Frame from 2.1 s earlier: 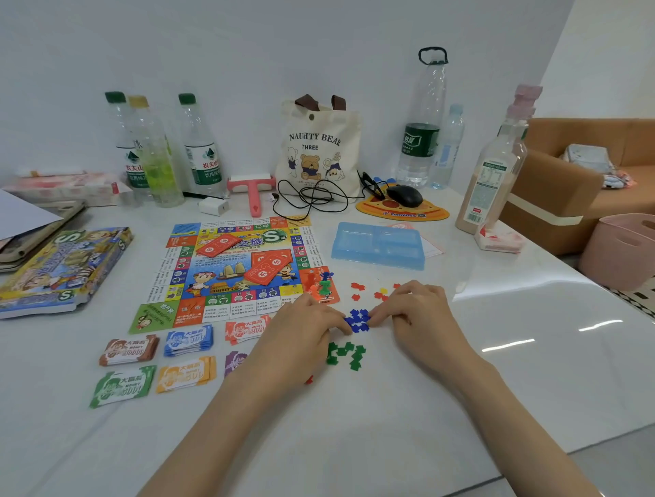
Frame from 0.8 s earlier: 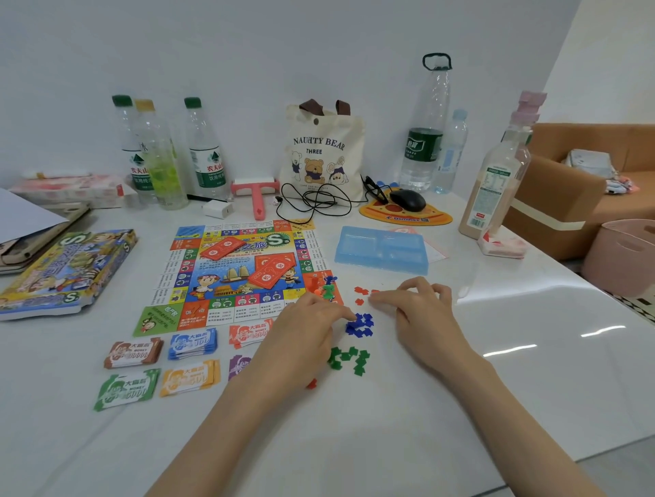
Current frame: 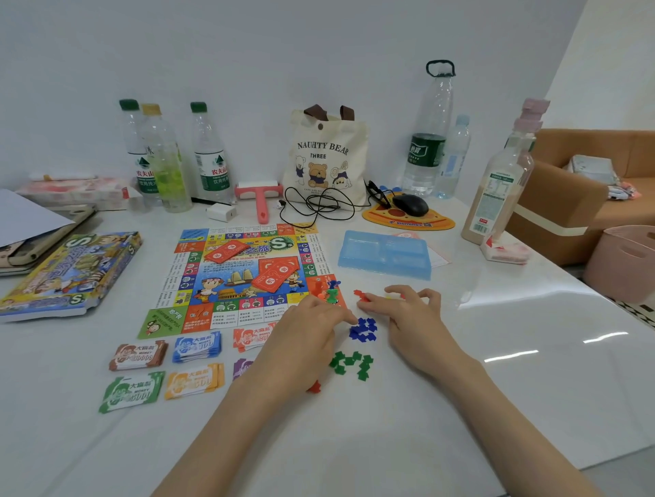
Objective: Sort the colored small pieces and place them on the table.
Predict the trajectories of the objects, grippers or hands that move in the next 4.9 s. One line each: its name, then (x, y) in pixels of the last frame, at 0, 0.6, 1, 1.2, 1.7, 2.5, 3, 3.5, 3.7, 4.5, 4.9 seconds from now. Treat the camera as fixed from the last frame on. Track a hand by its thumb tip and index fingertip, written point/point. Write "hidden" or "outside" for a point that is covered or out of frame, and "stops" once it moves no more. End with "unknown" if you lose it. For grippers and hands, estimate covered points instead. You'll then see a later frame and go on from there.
bunch of small yellow pieces: hidden (385, 314) (395, 324) hidden hidden hidden (282, 420) (283, 421) (284, 425) (304, 373) (308, 368)
left hand: (326, 321)/(360, 308) (316, 313)/(349, 298) (297, 302)/(333, 286) (288, 297)/(324, 282) (293, 302)/(329, 288) (244, 344)/(284, 328) (210, 368)/(250, 351) (266, 459)/(289, 421) outside/(298, 416) (314, 398)/(305, 341) (310, 395)/(313, 343)
right hand: (395, 304)/(358, 290) (414, 309)/(378, 302) (423, 314)/(394, 305) (411, 327)/(383, 315) (411, 371)/(398, 377) (337, 442)/(328, 443) (341, 385)/(309, 372) (351, 396)/(318, 396) (348, 402)/(315, 398) (401, 329)/(376, 296) (370, 299)/(357, 283)

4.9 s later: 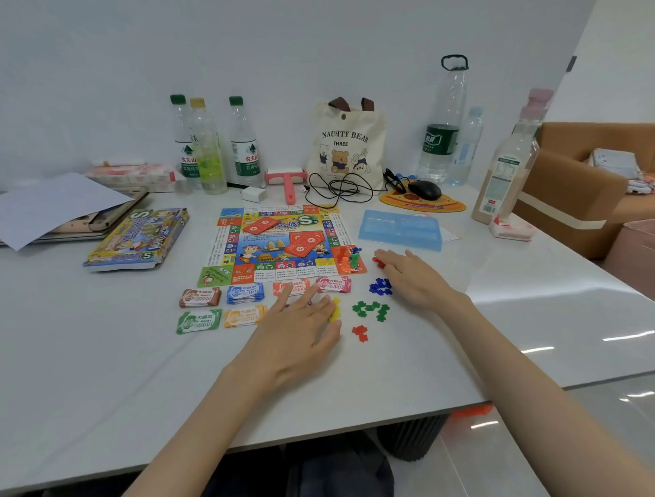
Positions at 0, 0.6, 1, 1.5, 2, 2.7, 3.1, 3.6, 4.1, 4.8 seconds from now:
bunch of small red pieces: (379, 262) (388, 267) (395, 271) (403, 275) hidden hidden (389, 346) (387, 346) (370, 339) (364, 337)
left hand: (340, 320)/(339, 291) (336, 321)/(346, 282) (333, 307)/(345, 272) (339, 302)/(352, 268) (340, 296)/(349, 255) (333, 321)/(341, 280) (335, 328)/(346, 297) (358, 336)/(361, 308) (347, 332)/(353, 305) (333, 310)/(329, 300)
right hand: (387, 262)/(375, 250) (402, 281)/(395, 264) (382, 266)/(372, 255) (404, 262)/(395, 250) (407, 276)/(401, 266) (401, 325)/(400, 337) (396, 325)/(389, 314) (399, 362)/(386, 333) (370, 348)/(369, 326) (388, 315)/(384, 310)

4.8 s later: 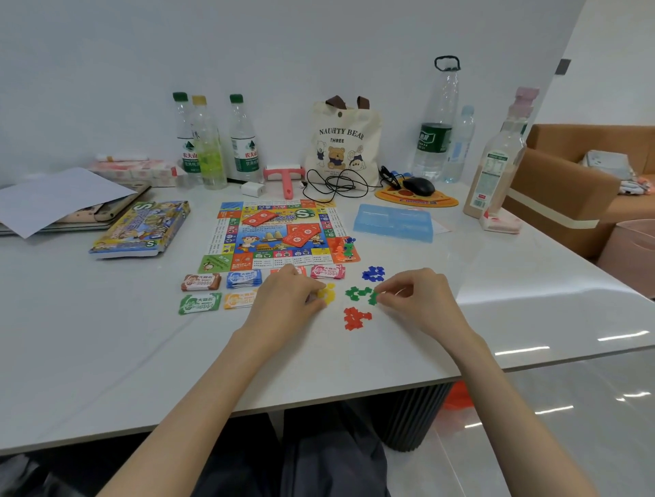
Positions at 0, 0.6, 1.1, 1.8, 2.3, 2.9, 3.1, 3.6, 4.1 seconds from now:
blue plastic tray: (394, 222) (394, 222) (394, 222) (391, 219) (386, 213) (377, 219) (384, 218) stops
pink-bordered instruction sheet: (439, 226) (439, 226) (439, 226) (439, 226) (439, 226) (439, 226) (439, 226) (417, 219) (420, 215)
left hand: (327, 293)/(323, 285) (337, 285)/(336, 268) (331, 265)/(334, 250) (336, 217)/(342, 208) (328, 199)/(336, 190) (329, 198)/(337, 191) (347, 194)/(355, 189) (368, 192)/(375, 189) (365, 193)/(374, 188)
right hand: (379, 298)/(375, 294) (344, 294)/(343, 285) (367, 262)/(362, 262) (404, 229)/(394, 213) (383, 208)/(377, 205) (384, 204)/(383, 199) (412, 211)/(411, 201) (414, 227)/(435, 216) (438, 213)/(442, 210)

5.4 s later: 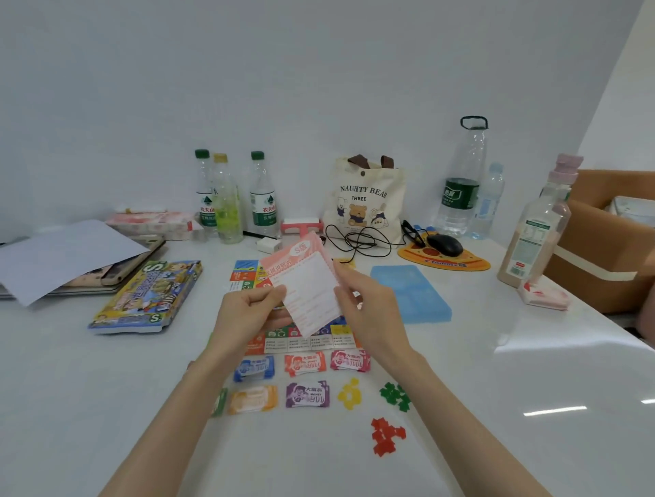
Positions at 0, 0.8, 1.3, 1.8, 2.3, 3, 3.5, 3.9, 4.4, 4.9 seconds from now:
pink-bordered instruction sheet: (305, 283) (301, 279) (295, 277) (287, 267) (266, 278) (279, 248) (298, 243) (300, 247) (302, 286) (303, 281)
left hand: (284, 291)/(292, 290) (260, 264)/(289, 275) (265, 268)/(288, 283) (245, 263)/(262, 270) (223, 270)/(234, 272) (265, 263)/(273, 261) (221, 241)/(226, 244) (189, 236)/(232, 243) (234, 277)/(232, 239) (225, 250)/(230, 238)
right hand: (339, 288)/(329, 257) (331, 269)/(324, 273) (332, 269)/(325, 263) (315, 281)/(327, 233) (325, 305)/(302, 287) (289, 273)/(291, 307) (377, 226)/(364, 237) (377, 254)/(358, 238) (384, 266)/(368, 259) (366, 272)/(372, 266)

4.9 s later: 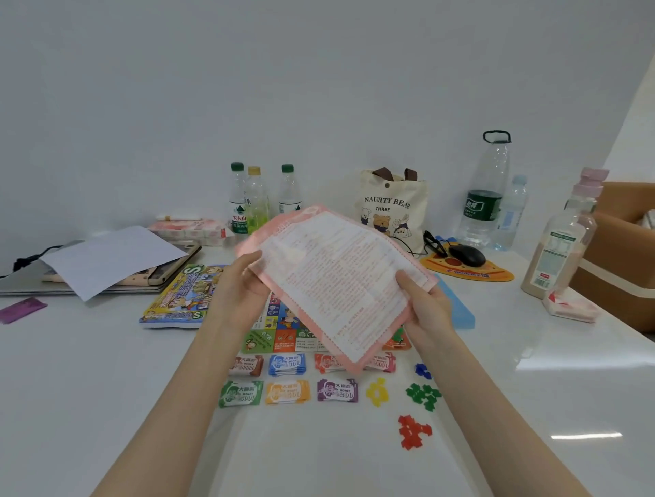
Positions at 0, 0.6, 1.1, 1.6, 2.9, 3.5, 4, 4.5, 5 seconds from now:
blue plastic tray: (455, 309) (455, 309) (455, 309) (455, 309) (464, 265) (475, 274) (469, 276) (415, 255) (285, 264)
pink-bordered instruction sheet: (336, 284) (348, 292) (456, 300) (529, 358) (536, 374) (486, 357) stops
left hand: (267, 254)/(269, 243) (317, 272)/(310, 240) (410, 279)/(394, 247) (468, 318)/(463, 285) (433, 280)/(434, 269) (435, 285)/(440, 278) (429, 285)/(436, 278) (386, 275)/(390, 260) (259, 287)/(258, 277)
right hand: (394, 277)/(399, 272) (394, 251)/(393, 265) (492, 247)/(482, 245) (557, 321)/(556, 315) (575, 330)/(574, 333) (504, 299)/(499, 276) (480, 291)/(478, 288) (439, 264)/(430, 260) (330, 274)/(305, 263)

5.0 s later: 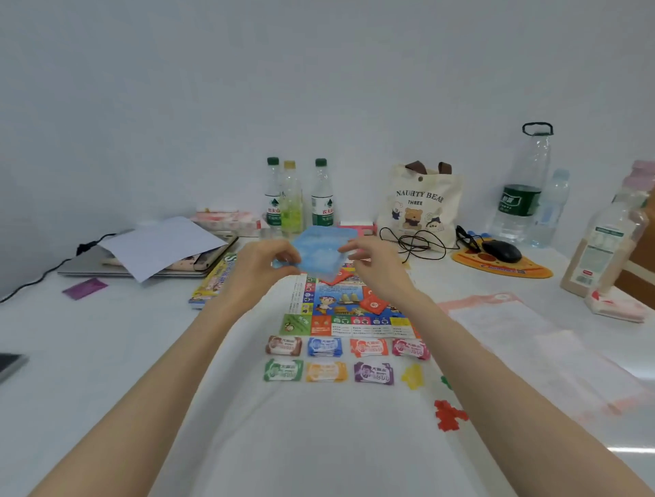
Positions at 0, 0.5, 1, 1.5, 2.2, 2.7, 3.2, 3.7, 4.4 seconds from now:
blue plastic tray: (322, 252) (242, 269) (234, 273) stops
pink-bordered instruction sheet: (537, 354) (537, 354) (537, 354) (537, 354) (537, 354) (534, 347) (512, 319) (493, 307) (484, 304)
left hand: (297, 273)/(297, 263) (217, 292)/(216, 285) (213, 297)/(212, 290) (223, 279)/(223, 273) (382, 274)/(394, 262) (419, 274)/(432, 264) (411, 254)/(424, 246) (396, 253)/(407, 246) (392, 290)/(396, 287)
right hand: (364, 263)/(340, 252) (284, 277)/(268, 265) (269, 289)/(256, 272) (281, 277)/(264, 258) (451, 293)/(433, 282) (487, 328)/(470, 329) (459, 294)/(452, 281) (436, 279)/(435, 270) (426, 278)/(426, 268)

